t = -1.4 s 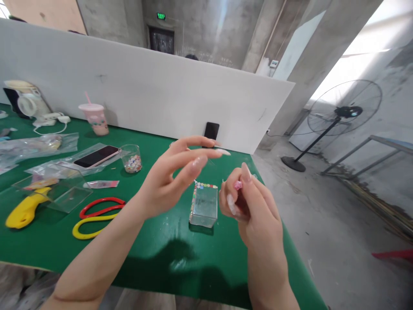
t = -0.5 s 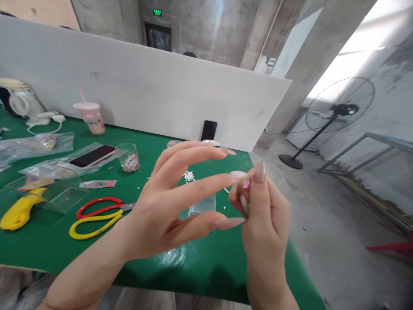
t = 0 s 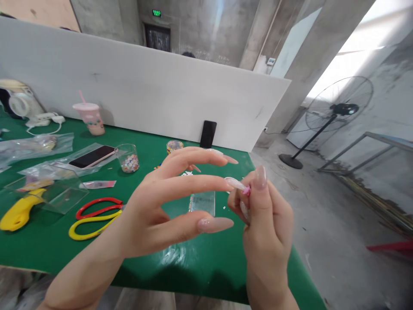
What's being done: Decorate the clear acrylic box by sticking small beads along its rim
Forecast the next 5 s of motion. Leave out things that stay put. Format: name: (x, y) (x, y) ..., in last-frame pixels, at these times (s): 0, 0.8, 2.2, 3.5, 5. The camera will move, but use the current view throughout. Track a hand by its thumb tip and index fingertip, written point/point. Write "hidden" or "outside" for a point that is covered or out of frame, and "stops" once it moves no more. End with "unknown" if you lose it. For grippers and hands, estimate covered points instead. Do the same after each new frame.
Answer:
small pink bead: (247, 191) (240, 193) (235, 206) (221, 196) hidden
left hand: (230, 224)/(243, 192) (195, 206)/(207, 194) (227, 208)/(223, 202) (193, 167)/(191, 174) unknown
right hand: (259, 176)/(242, 212) (248, 177)/(242, 218) (242, 183)/(234, 230) (222, 190)/(225, 219) (204, 189)/(208, 185)

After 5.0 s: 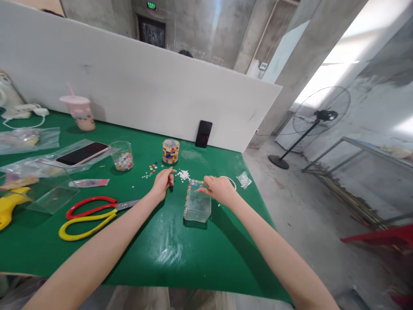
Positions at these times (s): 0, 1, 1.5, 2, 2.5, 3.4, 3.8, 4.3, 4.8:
clear acrylic box with beaded rim: (197, 202) (198, 202) (197, 203) (197, 208) stops
right hand: (200, 187)/(204, 184) (196, 181)/(195, 179) (201, 176)/(197, 177) (214, 183)/(202, 183) (216, 187)/(204, 185) (216, 189)/(200, 190) (216, 191)/(200, 191) (217, 190)/(199, 189) (220, 188)/(202, 183)

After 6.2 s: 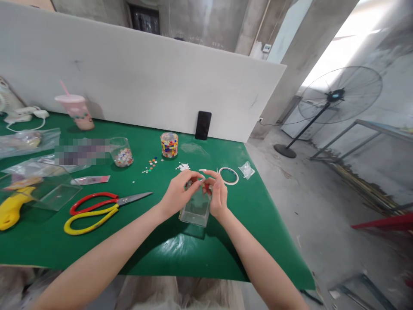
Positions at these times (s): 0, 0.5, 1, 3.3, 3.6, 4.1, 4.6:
clear acrylic box with beaded rim: (196, 205) (195, 206) (195, 205) (214, 191) (213, 193) stops
right hand: (217, 181)/(203, 174) (216, 181)/(202, 176) (215, 182)/(202, 174) (230, 167)/(224, 167) (229, 167)/(222, 171) (231, 166)/(221, 175) (222, 168)/(217, 170)

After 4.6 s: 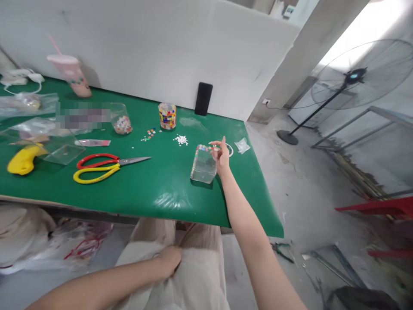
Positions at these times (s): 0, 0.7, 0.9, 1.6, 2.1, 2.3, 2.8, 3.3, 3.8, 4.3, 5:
clear acrylic box with beaded rim: (205, 164) (203, 164) (204, 164) (198, 168) (195, 170) stops
left hand: (183, 269)/(182, 260) (198, 262)/(199, 253) (196, 256)/(197, 247) (187, 155)/(182, 166) (188, 152)/(194, 151) (189, 157)/(193, 158) (188, 159)/(188, 162) (183, 158)/(187, 160) (189, 157)/(189, 160) stops
right hand: (216, 138)/(211, 140) (215, 138)/(211, 139) (218, 137)/(211, 140) (213, 136)/(204, 145) (216, 140)/(201, 148) (215, 141)/(199, 149) (215, 143)/(199, 149) (214, 143)/(200, 147) stops

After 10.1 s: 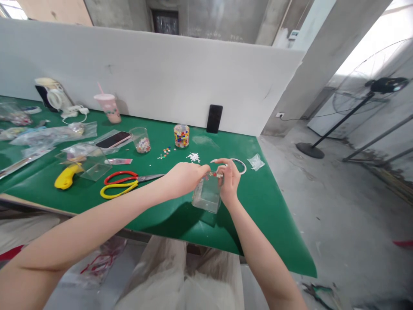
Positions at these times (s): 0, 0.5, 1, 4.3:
clear acrylic box with beaded rim: (206, 192) (207, 191) (207, 189) (233, 176)
red and yellow handled scissors: (130, 182) (130, 182) (130, 182) (139, 162)
left hand: (200, 175)/(203, 176) (199, 175)/(205, 175) (195, 174)/(206, 165) (137, 176)/(140, 167)
right hand: (229, 164)/(214, 164) (232, 165)/(215, 165) (235, 160)/(217, 161) (271, 118)/(248, 117)

